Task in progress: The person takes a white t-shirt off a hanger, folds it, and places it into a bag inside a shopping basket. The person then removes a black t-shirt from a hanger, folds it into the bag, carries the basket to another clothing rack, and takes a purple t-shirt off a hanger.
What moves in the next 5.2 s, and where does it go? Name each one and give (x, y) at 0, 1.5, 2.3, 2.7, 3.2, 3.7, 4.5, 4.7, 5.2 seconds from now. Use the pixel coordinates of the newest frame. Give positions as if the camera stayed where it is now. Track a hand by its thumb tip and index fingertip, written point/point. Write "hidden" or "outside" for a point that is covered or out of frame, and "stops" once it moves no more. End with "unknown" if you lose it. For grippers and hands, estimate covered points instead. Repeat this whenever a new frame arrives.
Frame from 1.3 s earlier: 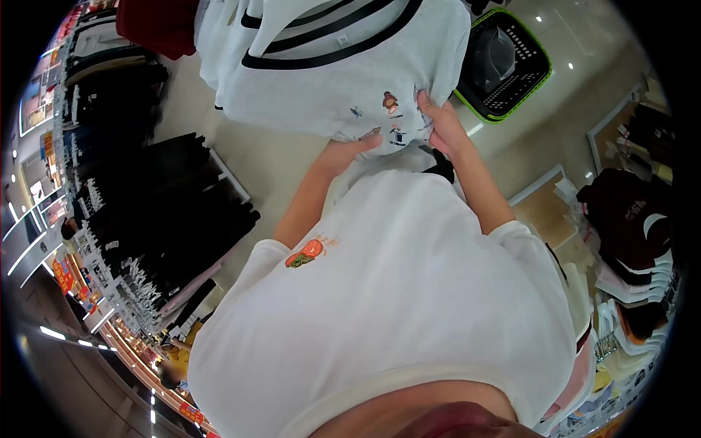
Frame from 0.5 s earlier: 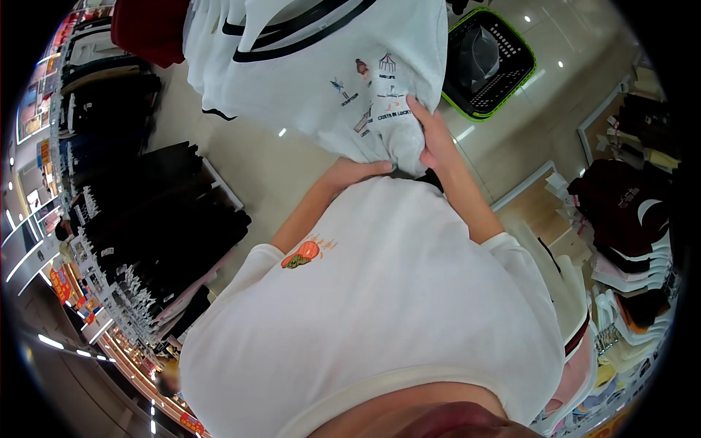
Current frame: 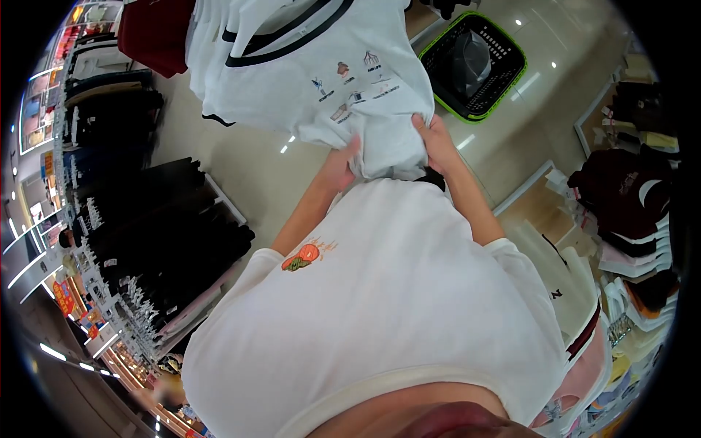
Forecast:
white t-shirt with black trim: (350, 93) (359, 170) (366, 72) (363, 67) (358, 42) (360, 33) (345, 42) (344, 43) (341, 51)
left hand: (357, 134)/(369, 129) (385, 254)/(397, 225) (380, 108)/(387, 100) (371, 88)/(386, 72) (360, 48)/(376, 37) (367, 40)/(384, 34) (333, 55)/(352, 39) (326, 51)/(350, 33) (321, 61)/(339, 52)
right hand: (411, 114)/(402, 111) (391, 215)/(392, 189) (416, 129)/(402, 105) (428, 114)/(410, 103) (424, 97)/(419, 89) (413, 58)/(403, 46) (385, 84)/(393, 78) (384, 90)/(411, 85) (405, 83)/(405, 67)

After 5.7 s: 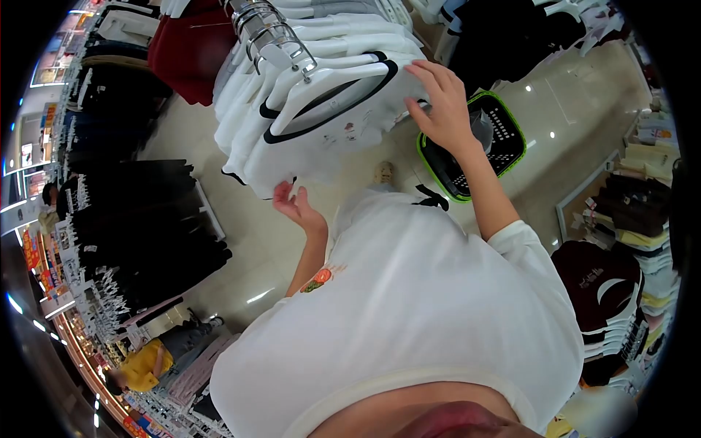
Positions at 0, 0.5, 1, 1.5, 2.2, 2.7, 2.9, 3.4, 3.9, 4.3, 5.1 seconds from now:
white t-shirt with black trim: (340, 137) (324, 152) (325, 162) (324, 162) (366, 185) (398, 153) (437, 136) (454, 189) (461, 188) (470, 209) (487, 183)
left hand: (301, 189)/(281, 186) (246, 170)/(231, 164) (251, 160)/(249, 161) (252, 146)/(249, 150) (339, 205)/(336, 205) (378, 198)/(369, 170) (428, 181)/(415, 139) (453, 154)/(454, 144) (398, 175)/(394, 165) (385, 202)/(384, 202) (424, 162)/(436, 156)
right hand: (416, 99)/(414, 68) (378, 100)/(379, 81) (397, 112)/(403, 95) (410, 129)/(410, 132) (402, 160)/(400, 151) (461, 134)/(453, 124) (451, 166)/(440, 158) (463, 218)/(483, 189) (505, 218)/(506, 205) (503, 233)/(506, 227) (544, 207)/(549, 209)

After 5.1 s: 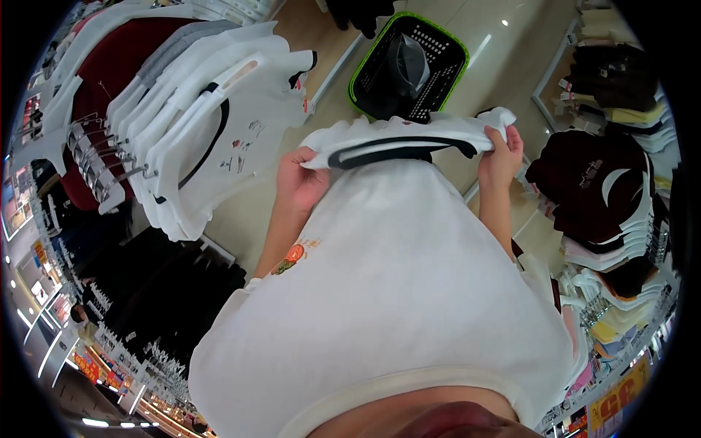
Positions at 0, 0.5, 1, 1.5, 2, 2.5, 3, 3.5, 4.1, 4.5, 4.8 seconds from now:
white t-shirt with black trim: (400, 135) (374, 103) (393, 104) (414, 114) (413, 118) (414, 80) (398, 79) (450, 101) (431, 47) stops
left hand: (313, 153)/(325, 139) (284, 108)/(293, 110) (300, 107)/(298, 97) (346, 154)/(356, 142) (350, 155)/(357, 140) (317, 68)/(321, 62) (366, 11)/(370, 47) (454, 83)/(459, 89) (400, 77)/(383, 42) (409, 71)/(399, 61) (386, 45)/(379, 34)
right hand: (491, 127)/(501, 124) (473, 107)/(465, 108) (486, 135)/(480, 119) (493, 167)/(477, 138) (488, 155)/(481, 139) (499, 63)/(494, 54) (420, 60)/(418, 45) (406, 67)/(388, 27) (438, 42)/(433, 32) (444, 42)/(438, 33) (452, 44)/(446, 41)

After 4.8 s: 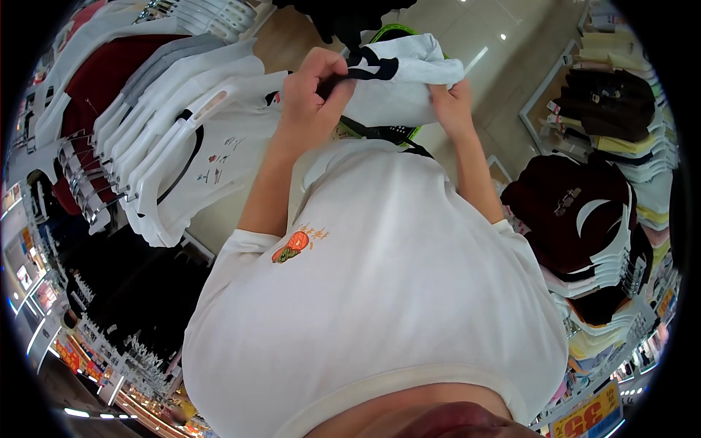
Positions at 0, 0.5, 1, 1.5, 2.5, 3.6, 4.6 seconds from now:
white t-shirt with black trim: (394, 85) (370, 155) (348, 181) (331, 157) (286, 207) (301, 304) (336, 228)
left hand: (346, 83)/(338, 73) (325, 205)/(327, 186) (233, 368)/(221, 364) unknown
right hand: (421, 76)/(415, 72) (396, 181)/(387, 170) (388, 214)/(366, 201) (360, 193)/(346, 176) (290, 257)/(270, 238) (318, 334)/(304, 327) (351, 217)/(359, 205)

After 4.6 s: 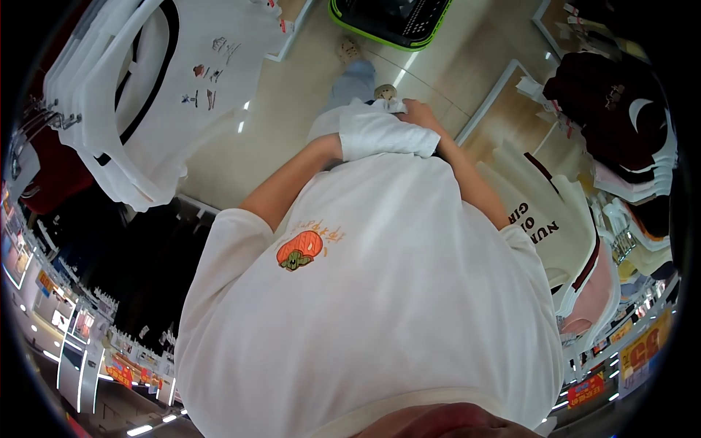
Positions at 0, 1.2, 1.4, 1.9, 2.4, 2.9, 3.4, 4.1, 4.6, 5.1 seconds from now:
white t-shirt with black trim: (378, 131) (383, 124) (391, 111) (424, 77) (432, 80) (441, 88) outside outside outside outside
left hand: (381, 150)/(385, 136) (352, 150)/(371, 103) (358, 133)/(368, 102) (411, 51)/(400, 44) (425, 95)/(415, 72) (403, 33)/(391, 12) outside outside outside outside
right hand: (392, 117)/(397, 104) (393, 110)/(389, 121) (421, 92)/(398, 106) (474, 96)/(448, 72) (448, 94)/(447, 73) (488, 102)/(485, 86) (480, 34)/(479, 3) outside outside outside

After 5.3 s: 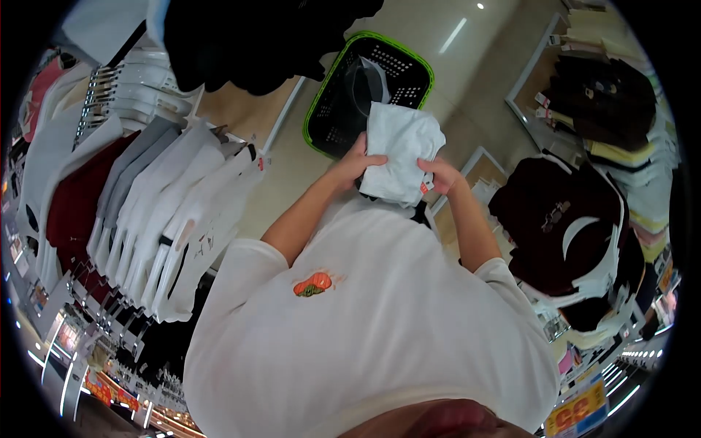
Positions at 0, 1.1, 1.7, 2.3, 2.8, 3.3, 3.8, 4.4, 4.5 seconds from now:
white t-shirt with black trim: (401, 151) (384, 58) (368, 79) (358, 90) (356, 86) (360, 85) (372, 75) stops
translucent plastic bag: (367, 83) (380, 88) (370, 101) (366, 112) (370, 116) (367, 119) (368, 119) (381, 106) (382, 107)
left hand: (387, 159)/(378, 135) (367, 86)/(368, 81) (352, 120)/(354, 119) (356, 125)/(343, 130) (359, 132)/(355, 132) (356, 132)/(347, 132) (337, 123)/(339, 128) (373, 125)/(359, 129) (376, 127)/(367, 132)
right hand: (414, 159)/(404, 151) (379, 105)/(376, 99) (379, 98)/(375, 100) (361, 107)/(357, 107) (358, 102)/(359, 96) (363, 98)/(365, 94) (375, 103)/(379, 104) (401, 82)/(399, 73) (402, 84)/(399, 80)

